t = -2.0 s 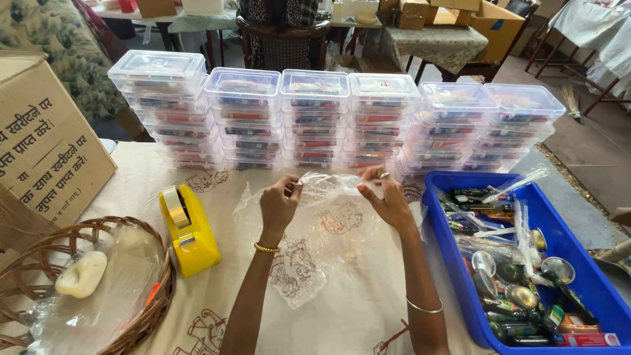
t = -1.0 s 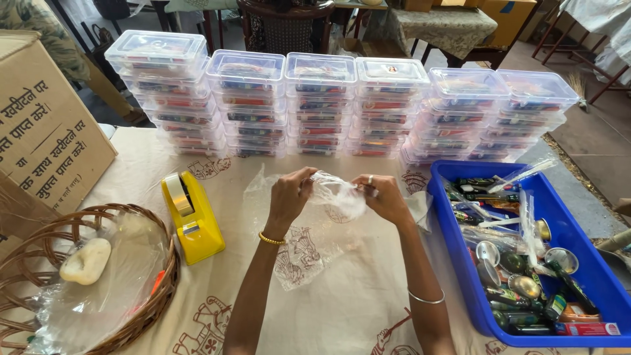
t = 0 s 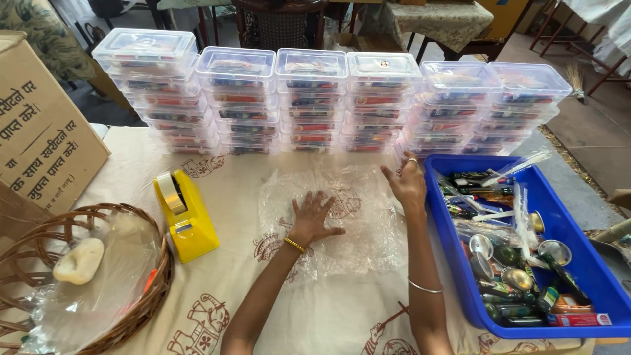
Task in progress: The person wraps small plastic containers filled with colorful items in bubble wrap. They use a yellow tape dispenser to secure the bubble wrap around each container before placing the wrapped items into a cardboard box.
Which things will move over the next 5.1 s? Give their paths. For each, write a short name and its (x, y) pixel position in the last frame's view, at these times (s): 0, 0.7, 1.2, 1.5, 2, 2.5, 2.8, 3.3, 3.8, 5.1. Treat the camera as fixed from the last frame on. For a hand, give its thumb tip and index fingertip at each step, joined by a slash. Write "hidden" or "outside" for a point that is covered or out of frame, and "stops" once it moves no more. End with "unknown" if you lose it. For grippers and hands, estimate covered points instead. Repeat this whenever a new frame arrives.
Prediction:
bubble wrap sheet: (335, 219) (341, 217) (338, 216) (339, 208) (343, 193) (343, 191) (339, 196) (328, 209) (338, 223) (338, 223)
clear plastic container of colorful items: (530, 85) (530, 85) (530, 85) (530, 85) (530, 85) (525, 69) (535, 78) (500, 117) (348, 184) (337, 203)
left hand: (343, 231)/(332, 195) (345, 231)/(335, 197) (347, 227)/(335, 205) (347, 222)/(335, 204) (345, 218)/(333, 196) (345, 217)/(332, 195) (347, 216)/(334, 193) (341, 210)/(334, 192) (290, 202)/(280, 188) (284, 205)/(269, 191)
right hand: (381, 168)/(407, 151) (559, 199)/(595, 197) outside outside (522, 111)/(530, 67) (529, 88)/(530, 82) (540, 99)/(543, 95) (515, 157)/(521, 139) (355, 196)/(347, 183) (358, 188)/(366, 184)

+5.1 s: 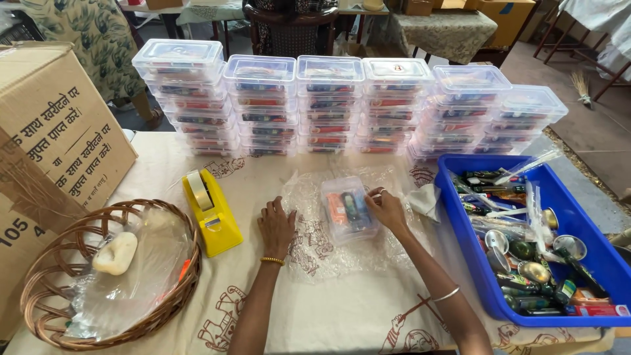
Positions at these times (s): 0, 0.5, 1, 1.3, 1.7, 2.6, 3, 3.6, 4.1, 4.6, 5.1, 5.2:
bubble wrap sheet: (345, 225) (353, 223) (351, 217) (341, 218) (331, 216) (351, 211) (350, 210) (353, 209) (355, 213) (344, 216) stops
left hand: (294, 211)/(280, 197) (289, 211)/(276, 199) (292, 212)/(277, 202) (295, 210)/(293, 206) (295, 209)/(295, 204) (337, 203)/(335, 195) (339, 208)/(342, 196) (345, 210)/(344, 199) (349, 222)/(344, 192) (349, 221)/(342, 189) (360, 219)/(348, 184) (360, 218)/(348, 184)
right hand: (368, 194)/(375, 190) (396, 207)/(419, 216) (378, 195)/(386, 199) (361, 198)/(360, 201) (359, 200)/(358, 192) (342, 221)/(343, 197) (357, 224)/(354, 184) (350, 225)/(352, 187) (353, 228)/(353, 186) (310, 225)/(312, 192) (211, 241)/(227, 197) (210, 250)/(229, 197)

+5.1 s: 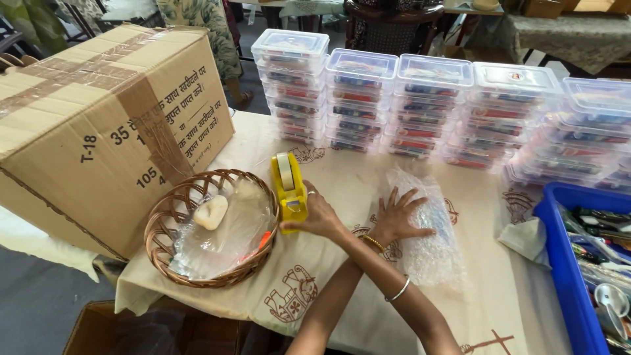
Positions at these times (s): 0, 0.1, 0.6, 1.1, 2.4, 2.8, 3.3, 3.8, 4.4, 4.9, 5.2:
strip of clear tape: hidden hidden hidden hidden hidden hidden (312, 185) (314, 188) (322, 206) (326, 214) (335, 204)
right hand: (282, 223)/(303, 185) (280, 231)/(305, 185) (290, 220)/(304, 187) (306, 189)/(307, 188) (310, 183)/(313, 190) (319, 174)/(311, 179) (321, 189)/(320, 198) (325, 194)/(323, 196) (327, 209)/(331, 218) (327, 215)/(334, 221) (341, 207)/(343, 209)

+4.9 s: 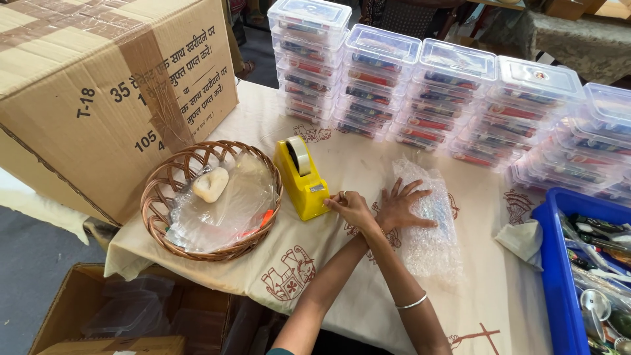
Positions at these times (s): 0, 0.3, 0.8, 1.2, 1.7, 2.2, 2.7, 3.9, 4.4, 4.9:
clear plastic container of colorful items: (429, 214) (424, 212) (422, 219) (422, 220) (420, 219) (419, 220) (419, 220) (416, 214) (425, 211) (419, 209)
strip of clear tape: (324, 199) (335, 190) (448, 202) (434, 207) (427, 209) (426, 212) hidden hidden hidden hidden
left hand: (433, 229)/(430, 192) (425, 228)/(424, 191) (429, 234)/(425, 195) (427, 235)/(424, 195) (425, 235)/(423, 194) (424, 234)/(423, 193) (424, 235)/(418, 185) (410, 193)/(394, 178) (428, 195)/(425, 170) (426, 185)/(419, 173)
right hand: (325, 200)/(332, 207) (341, 194)/(343, 196) (455, 198)/(451, 204) (434, 204)/(436, 209) (424, 208)/(431, 213) (422, 210)/(441, 209) (423, 195)/(449, 198) (429, 196)/(449, 190) (442, 190)/(444, 181) (436, 196)/(459, 179)

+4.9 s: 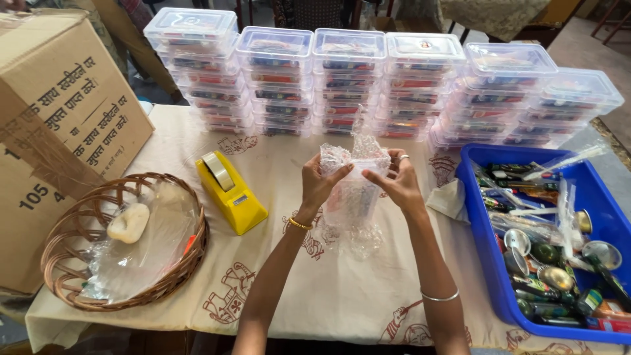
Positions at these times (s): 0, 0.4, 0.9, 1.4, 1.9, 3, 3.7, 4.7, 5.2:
bubble wrap sheet: (352, 195) (351, 196) (351, 199) (352, 201) (352, 199) (357, 202) (360, 207) (353, 205) (352, 203)
clear plastic container of colorful items: (352, 191) (351, 193) (351, 196) (352, 198) (352, 195) (357, 197) (361, 200) (354, 199) (350, 195)
left hand: (351, 167)/(344, 158) (353, 168)/(345, 156) (353, 168)/(348, 157) (355, 174)/(349, 160) (352, 179)/(341, 140) (358, 179)/(354, 158) (359, 182)/(359, 167) (343, 185)/(346, 162) (345, 173)/(339, 163)
right hand: (362, 175)/(381, 154) (362, 169)/(369, 163) (365, 171)/(363, 165) (358, 185)/(359, 160) (357, 180)/(358, 169) (368, 182)/(368, 156) (361, 181)/(364, 167) (355, 186)/(352, 175) (348, 188)/(348, 174)

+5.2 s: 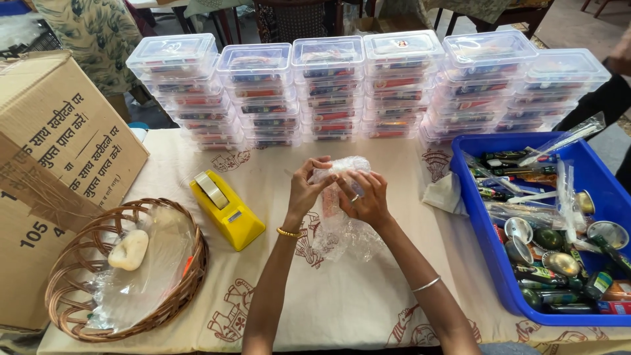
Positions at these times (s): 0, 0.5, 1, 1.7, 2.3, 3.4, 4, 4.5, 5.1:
bubble wrap sheet: (345, 205) (343, 204) (351, 202) (348, 191) (348, 192) (354, 192) (358, 191) (357, 192) (348, 185)
clear plastic container of colorful items: (343, 197) (343, 197) (349, 195) (344, 185) (344, 186) (351, 186) (354, 186) (354, 186) (346, 179)
yellow tape dispenser: (227, 211) (227, 211) (227, 211) (227, 211) (243, 209) stops
strip of clear tape: hidden hidden hidden hidden (248, 200) (256, 215) (263, 213) (277, 199) (346, 157)
left hand: (336, 176)/(330, 167) (338, 184)/(329, 172) (341, 177)/(328, 162) (329, 166)/(316, 160) (330, 164)/(316, 160) (340, 163)/(327, 158) (342, 164)/(328, 160) (337, 166)/(329, 159) (336, 164)/(322, 159)
right hand: (340, 190)/(339, 177) (359, 183)/(358, 181) (258, 203)/(260, 191) (231, 192)/(236, 196) (251, 198)/(257, 208) (254, 217)/(266, 224) (261, 216)/(273, 219) (286, 193)/(285, 196) (351, 154)/(348, 157)

